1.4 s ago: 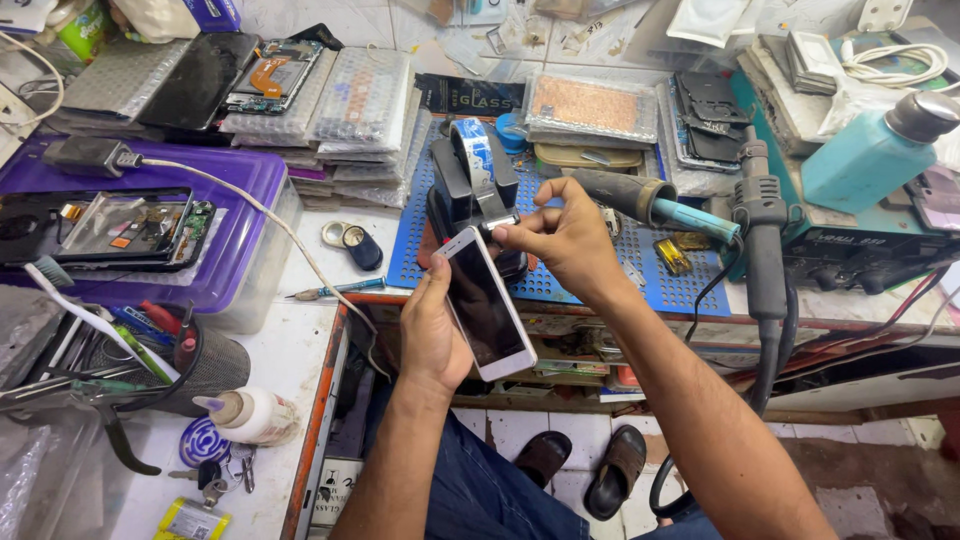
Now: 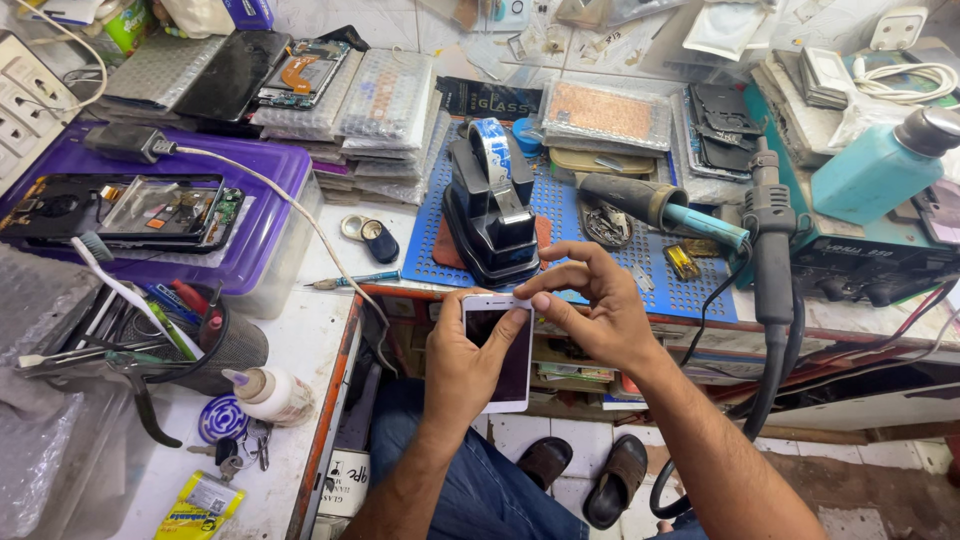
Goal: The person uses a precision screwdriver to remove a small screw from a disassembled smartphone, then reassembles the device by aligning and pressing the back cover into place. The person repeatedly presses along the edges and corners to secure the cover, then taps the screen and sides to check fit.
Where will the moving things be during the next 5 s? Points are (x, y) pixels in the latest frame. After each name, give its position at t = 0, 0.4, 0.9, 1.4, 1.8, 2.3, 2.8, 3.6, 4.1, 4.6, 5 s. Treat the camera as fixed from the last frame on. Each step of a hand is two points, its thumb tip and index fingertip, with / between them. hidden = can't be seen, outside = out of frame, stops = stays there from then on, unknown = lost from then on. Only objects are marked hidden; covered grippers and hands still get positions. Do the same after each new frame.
white smartphone: (498, 353) (504, 355) (515, 363) (517, 374) (508, 303) (502, 299) (495, 323) (487, 332) (498, 345) (499, 358) (505, 366)
piece of clear tape: hidden hidden hidden hidden hidden (518, 218) (548, 246) (517, 317) hidden hidden hidden
left hand: (521, 310)/(496, 299) (533, 318)/(509, 308) (548, 351)/(518, 332) (535, 351)/(510, 328) (486, 256)/(504, 237) (480, 253)/(498, 236) (471, 281)/(471, 258) (504, 316)/(461, 286) (496, 322)/(469, 301) (495, 331)/(474, 305) (496, 332)/(487, 306)
right hand: (538, 301)/(544, 252) (539, 303)/(539, 272) (536, 310)/(548, 326) (557, 303)/(527, 301) (512, 187)/(535, 175) (515, 226)/(544, 204) (568, 239)/(574, 227) (553, 369)/(567, 303) (542, 337)/(543, 319) (541, 331)/(536, 347) (527, 353)/(499, 347)

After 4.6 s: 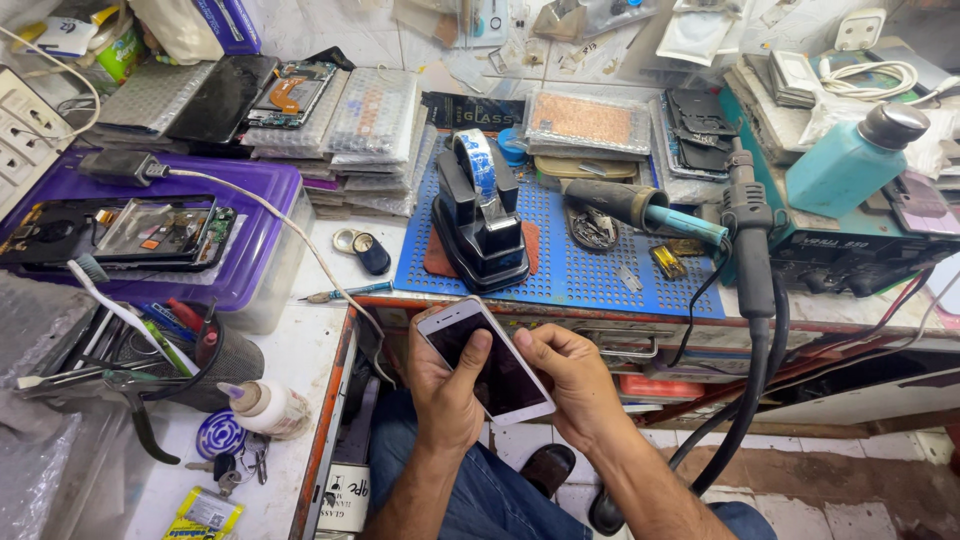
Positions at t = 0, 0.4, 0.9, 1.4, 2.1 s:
white smartphone: (487, 361) (493, 369) (492, 304) (489, 301) (482, 325)
piece of clear tape: hidden hidden hidden (501, 228) (531, 248)
left hand: (481, 335)/(461, 311) (481, 336)/(472, 311) (478, 260)/(484, 244) (474, 261)/(482, 246) (481, 290)/(470, 265)
right hand: (528, 334)/(523, 350) (515, 356)/(489, 351) (498, 198)/(517, 192) (506, 229)/(535, 217) (533, 247)/(548, 223)

